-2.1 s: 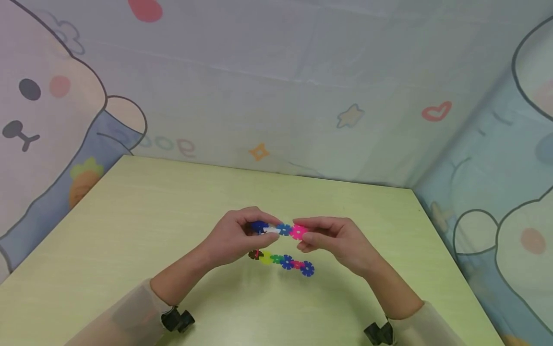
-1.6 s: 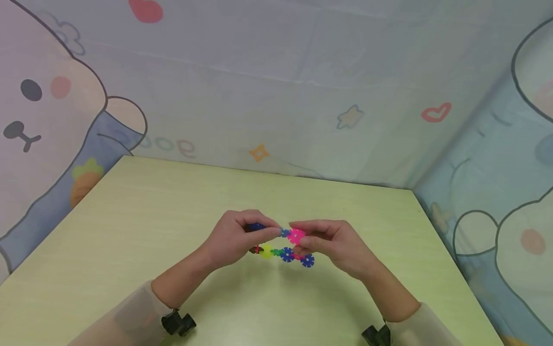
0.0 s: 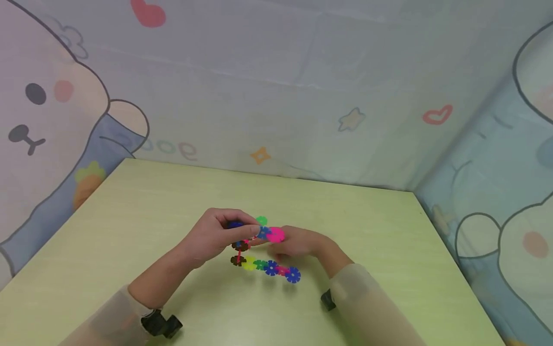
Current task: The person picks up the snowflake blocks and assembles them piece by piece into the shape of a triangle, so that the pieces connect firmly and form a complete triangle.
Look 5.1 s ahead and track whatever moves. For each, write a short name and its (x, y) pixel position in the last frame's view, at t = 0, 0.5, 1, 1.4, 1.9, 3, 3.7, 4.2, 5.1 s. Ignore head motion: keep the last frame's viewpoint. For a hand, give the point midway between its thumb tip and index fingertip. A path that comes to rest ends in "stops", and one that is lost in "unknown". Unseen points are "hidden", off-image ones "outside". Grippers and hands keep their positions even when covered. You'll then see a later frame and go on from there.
multicolored snowflake block assembly: (260, 251) (261, 251) (269, 253) (271, 253) (272, 252) (275, 250) (277, 249) (274, 249) (259, 249)
deep pink snowflake block: hidden hidden (293, 243) (295, 245) (305, 236) (304, 231) (299, 233) (299, 230) (281, 228)
left hand: (258, 226) (260, 226) (268, 228) (270, 229) (271, 228) (276, 224) (281, 228) (278, 228) (259, 227)
right hand: (263, 247) (276, 244) (295, 239) (290, 241) (301, 233) (301, 227) (299, 231) (297, 227) (264, 239)

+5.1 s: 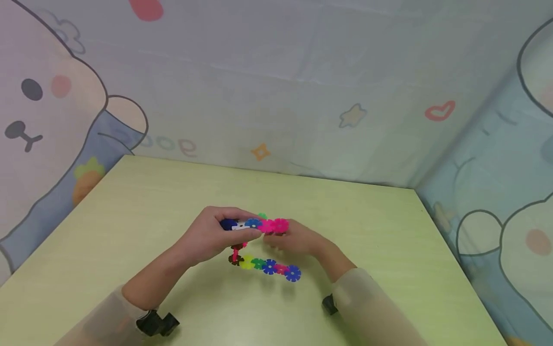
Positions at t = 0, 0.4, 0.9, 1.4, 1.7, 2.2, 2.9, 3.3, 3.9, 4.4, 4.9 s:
multicolored snowflake block assembly: (258, 247) (259, 246) (263, 247) (265, 248) (267, 249) (269, 250) (271, 247) (273, 246) (273, 249) (274, 246) (266, 243)
deep pink snowflake block: (281, 226) (282, 226) (286, 227) (289, 229) (292, 230) (293, 231) (296, 231) (296, 231) (295, 233) (295, 229) (286, 225)
bright pink snowflake block: (243, 245) (266, 248) (294, 251) (300, 253) (307, 245) (314, 230) (309, 230) (309, 231) (309, 232) (309, 228) (298, 226)
left hand: (259, 225) (259, 225) (263, 225) (266, 228) (268, 229) (270, 229) (275, 229) (275, 229) (276, 234) (276, 228) (267, 225)
right hand: (264, 237) (252, 245) (299, 249) (296, 249) (303, 240) (309, 223) (304, 224) (304, 228) (303, 230) (302, 225) (296, 223)

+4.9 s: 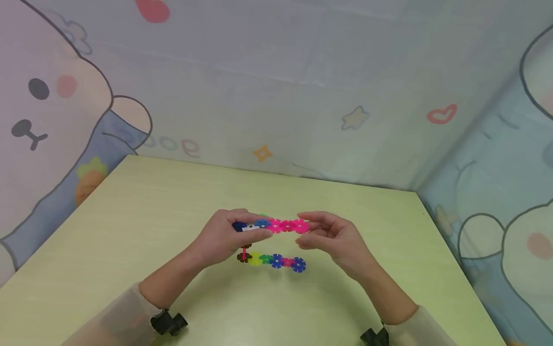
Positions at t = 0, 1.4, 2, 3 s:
multicolored snowflake block assembly: (268, 243) (257, 241) (258, 243) (264, 232)
deep pink snowflake block: (288, 226) (276, 223) (277, 225) (276, 208)
bright pink snowflake block: (301, 226) (290, 223) (291, 225) (289, 206)
light green snowflake block: (264, 217) hidden (291, 237) (310, 255)
left hand: (269, 225) (258, 223) (259, 225) (258, 212)
right hand: (297, 224) (277, 232) (295, 242) (303, 244)

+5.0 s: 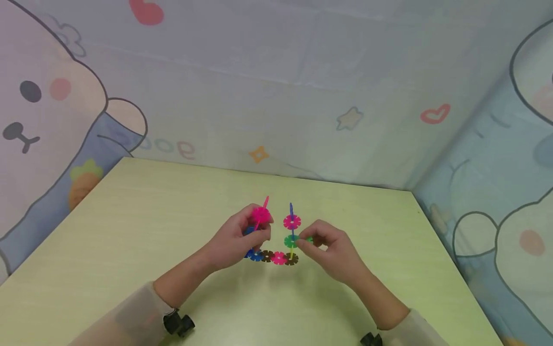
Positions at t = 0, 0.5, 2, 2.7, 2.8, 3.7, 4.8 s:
deep pink snowflake block: (261, 215) (264, 219) (265, 229) stops
bright pink snowflake block: (266, 203) (271, 209) (273, 222) (277, 223) (277, 223) (276, 227) (275, 222)
light green snowflake block: (310, 240) (309, 241) (302, 209) (290, 215) (289, 216) (284, 218) (283, 209)
left hand: (271, 223) (279, 225) (285, 235) (288, 237) (287, 237) (284, 240) (281, 216)
right hand: (295, 239) (294, 241) (302, 206) (288, 211) (287, 211) (282, 214) (291, 229)

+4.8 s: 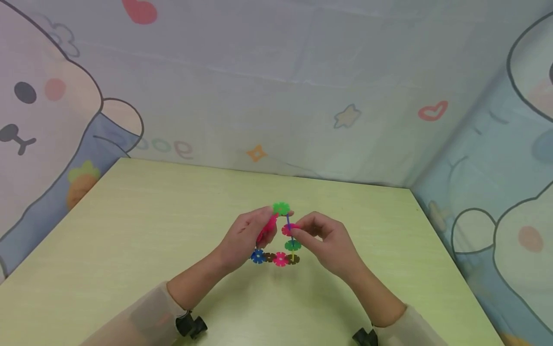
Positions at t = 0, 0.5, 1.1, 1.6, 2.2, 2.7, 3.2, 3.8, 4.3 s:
deep pink snowflake block: (267, 230) (268, 228) (269, 227) (275, 220) (272, 224) (273, 225) (279, 217) (275, 213) (276, 210)
bright pink snowflake block: (273, 221) (274, 220) (274, 220) (280, 213) (279, 217) (280, 217) (288, 208) (283, 204) (283, 200)
light green snowflake block: (281, 209) (282, 207) (282, 210) (286, 202) (287, 206) (288, 208) (296, 200) (290, 195) (289, 192)
left hand: (279, 215) (276, 215) (273, 219) (281, 206) (280, 202) (280, 201) (263, 226) stops
right hand: (289, 228) (288, 226) (286, 226) (289, 223) (288, 225) (290, 225) (297, 219) (299, 222) (301, 228)

